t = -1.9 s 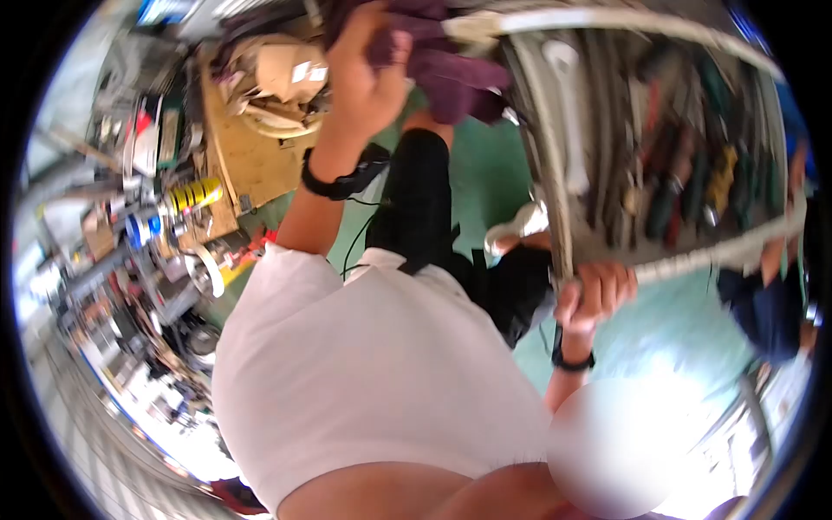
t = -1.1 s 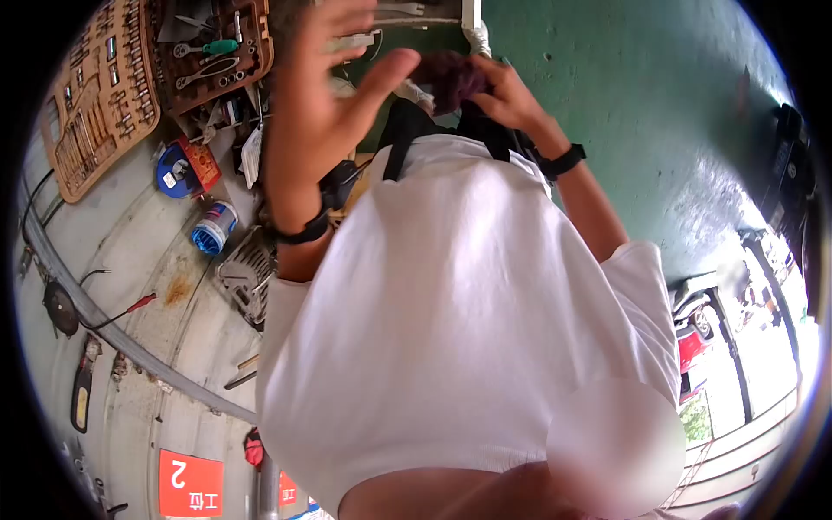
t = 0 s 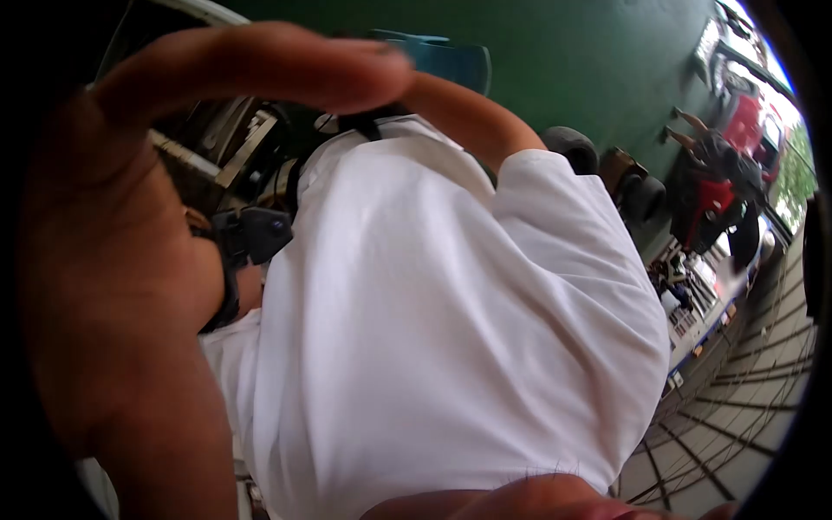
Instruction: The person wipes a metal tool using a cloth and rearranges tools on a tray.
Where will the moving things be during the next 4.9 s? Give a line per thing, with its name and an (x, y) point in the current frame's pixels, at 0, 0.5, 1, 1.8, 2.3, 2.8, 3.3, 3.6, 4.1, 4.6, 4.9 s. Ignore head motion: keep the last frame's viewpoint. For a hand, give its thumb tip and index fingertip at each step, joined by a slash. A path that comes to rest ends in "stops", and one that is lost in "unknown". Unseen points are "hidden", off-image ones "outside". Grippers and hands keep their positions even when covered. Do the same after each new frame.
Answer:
maroon cloth: (303, 80) (270, 36) (278, 66) (249, 42) (249, 50) (287, 162) (312, 245) (288, 251) (182, 180) (186, 173) (161, 165)
left hand: (252, 452)/(251, 320) (144, 504)/(61, 343) (118, 187)/(127, 146) (264, 111)/(248, 112) (284, 80)/(260, 95) (305, 163)/(286, 168) (344, 244)/(315, 255) (329, 246)/(292, 253) (287, 235)/(267, 229) (237, 205)/(218, 208) (234, 193)/(214, 198)
right hand: (304, 101)/(287, 84) (283, 41)/(263, 27) (280, 72)/(276, 67) (243, 43)/(232, 33) (255, 53)/(237, 52) (292, 148)/(268, 171) (301, 229)/(293, 227) (273, 251)/(274, 248) (194, 183)/(173, 185) (192, 167)/(175, 176) (170, 162)/(150, 170)

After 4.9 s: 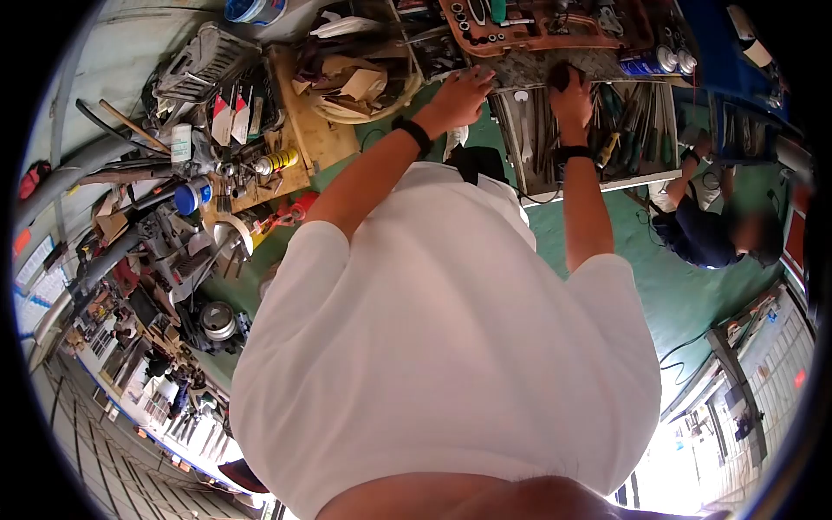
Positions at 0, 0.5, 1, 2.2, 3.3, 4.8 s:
maroon cloth: (563, 77) (525, 99) (426, 27) outside (442, 85) (543, 107)
left hand: (475, 105)/(489, 85) (511, 131)/(522, 75) (431, 41)/(418, 11) (449, 4)/outside (431, 101)/(441, 68) (486, 110)/(512, 76)
right hand: (556, 85)/(572, 67) (527, 92)/(545, 82) (498, 98)/(506, 79) (504, 97)/(517, 88) (488, 78)/(500, 70) (548, 107)/(568, 97)

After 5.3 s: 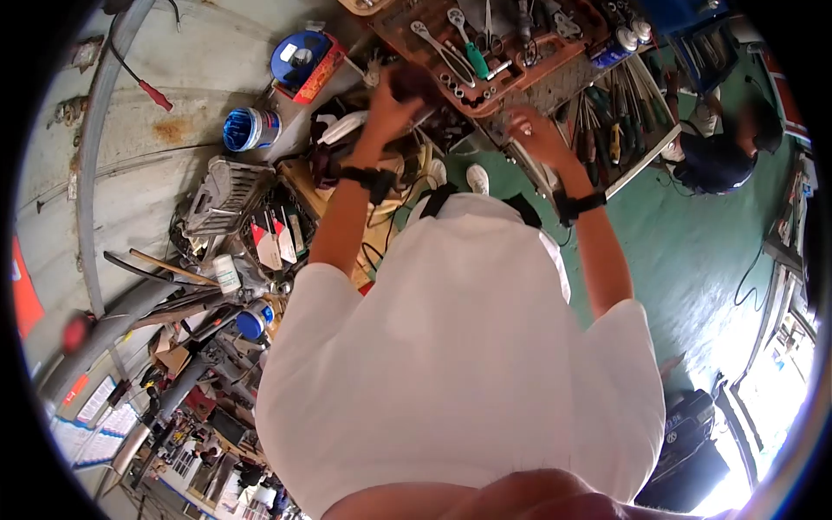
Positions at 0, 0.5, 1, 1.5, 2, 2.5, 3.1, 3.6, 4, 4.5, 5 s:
maroon cloth: (412, 84) (422, 54) (423, 61) (412, 125) (414, 170) (401, 150) (481, 163) (484, 155) (473, 171) (448, 180) (452, 172)
small metal socket tool: hidden hidden hidden hidden hidden (462, 113) (515, 162) (538, 158) (508, 162) (475, 184) (485, 171)
left hand: (422, 100)/(401, 68) (431, 67)/(411, 36) (429, 73)/(409, 43) (411, 140)/(403, 109) (412, 187)/(409, 158) (415, 176)/(392, 125) (498, 194)/(504, 130) (494, 175)/(505, 140) (493, 171)/(493, 140) (465, 183)/(473, 155) (476, 187)/(474, 151)
right hand: (511, 132)/(508, 114) (505, 136)/(501, 121) (503, 135)/(501, 122) (447, 92)/(440, 78) (436, 79)/(441, 70) (473, 119)/(462, 96) (512, 175)/(520, 134) (544, 175)/(565, 148) (513, 183)/(518, 176) (489, 183)/(470, 165) (489, 184)/(481, 167)

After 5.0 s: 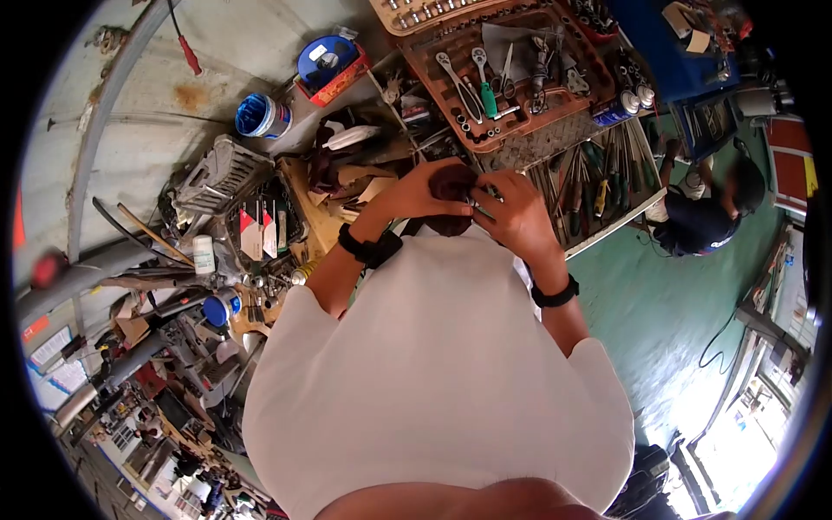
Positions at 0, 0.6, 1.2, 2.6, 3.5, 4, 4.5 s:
maroon cloth: (451, 194) (390, 211) (361, 233) (452, 195) (410, 208) stops
small metal socket tool: (481, 198) (474, 114) hidden hidden hidden hidden hidden
left hand: (470, 210)/(474, 179) (407, 217)/(402, 192) (376, 233)/(362, 207) (442, 220)/(465, 185) (419, 217)/(421, 199) (409, 213)/(409, 198) (406, 213)/(405, 198)
right hand: (482, 211)/(478, 193) (464, 121)/(464, 104) (450, 116)/(455, 107) (491, 172)/(497, 158) (495, 132)/(480, 124) (500, 134)/(484, 127) (480, 139)/(471, 130)

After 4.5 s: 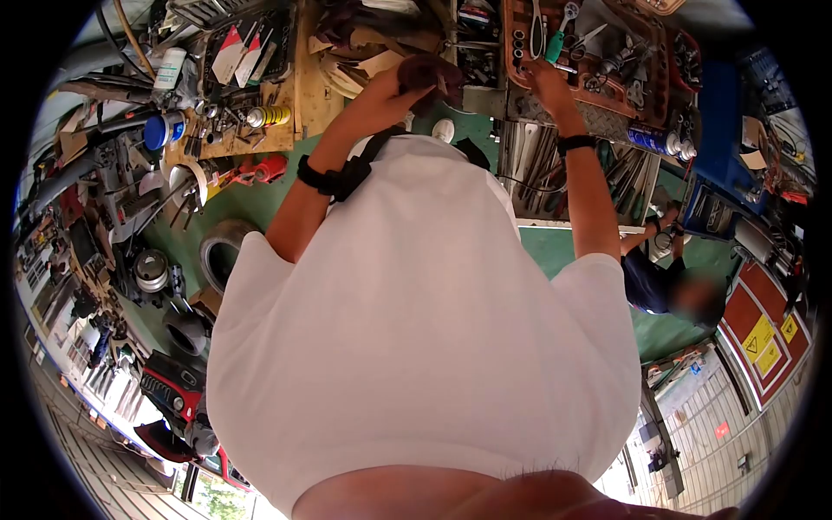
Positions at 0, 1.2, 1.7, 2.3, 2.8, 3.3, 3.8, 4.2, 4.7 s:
maroon cloth: (432, 81) (434, 73) (497, 100) (482, 96) (479, 100) (492, 127) (531, 149) (522, 200) (516, 245)
left hand: (429, 87)/(437, 72) (433, 80)/(439, 68) (492, 111)/(500, 102) (492, 95)/(490, 100) (486, 75)/(479, 76) (497, 84)/(484, 98) (515, 164)/(520, 159) (488, 230)/(491, 221) (511, 175)/(500, 157)
right hand: (526, 73)/(523, 60) (551, 71)/(549, 63) (540, 75)/(538, 68) (529, 114)/(534, 101) (524, 114)/(534, 101) (495, 158)/(499, 143) (531, 162)/(548, 147) (500, 214)/(531, 195) (511, 249)/(527, 247)

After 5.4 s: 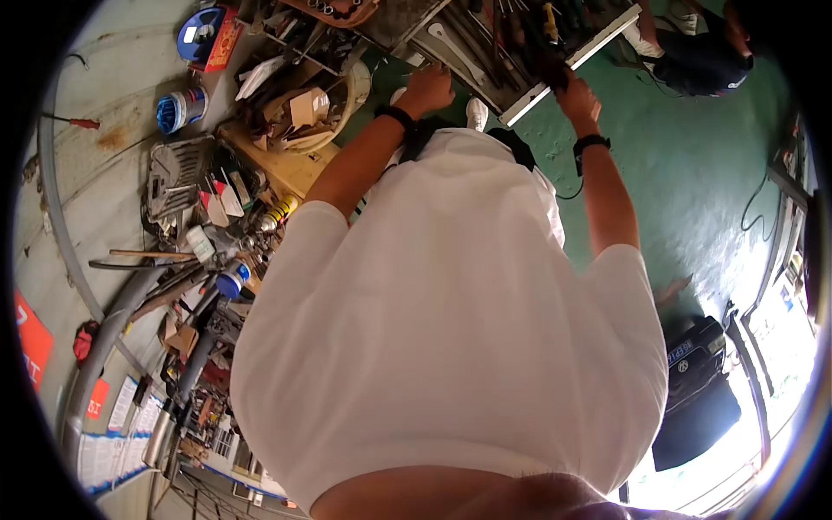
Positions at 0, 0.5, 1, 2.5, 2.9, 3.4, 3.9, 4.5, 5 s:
maroon cloth: (553, 71) (540, 95) (562, 67) (565, 71) (581, 85) (569, 96) (556, 100) (536, 118) (561, 90)
left hand: (451, 88)/(444, 76) (469, 101)/(459, 82) (475, 105)/(466, 81) (463, 100)/(467, 81) (452, 110)/(469, 85) (459, 110)/(471, 83) (454, 110)/(469, 81) stops
right hand: (558, 88)/(563, 67) (539, 117)/(537, 90) (561, 88)/(562, 64) (565, 81)/(565, 78) (581, 83)/(582, 68) (561, 87)/(573, 76) (549, 93)/(555, 83) (528, 103)/(537, 98) (565, 69)/(574, 66)

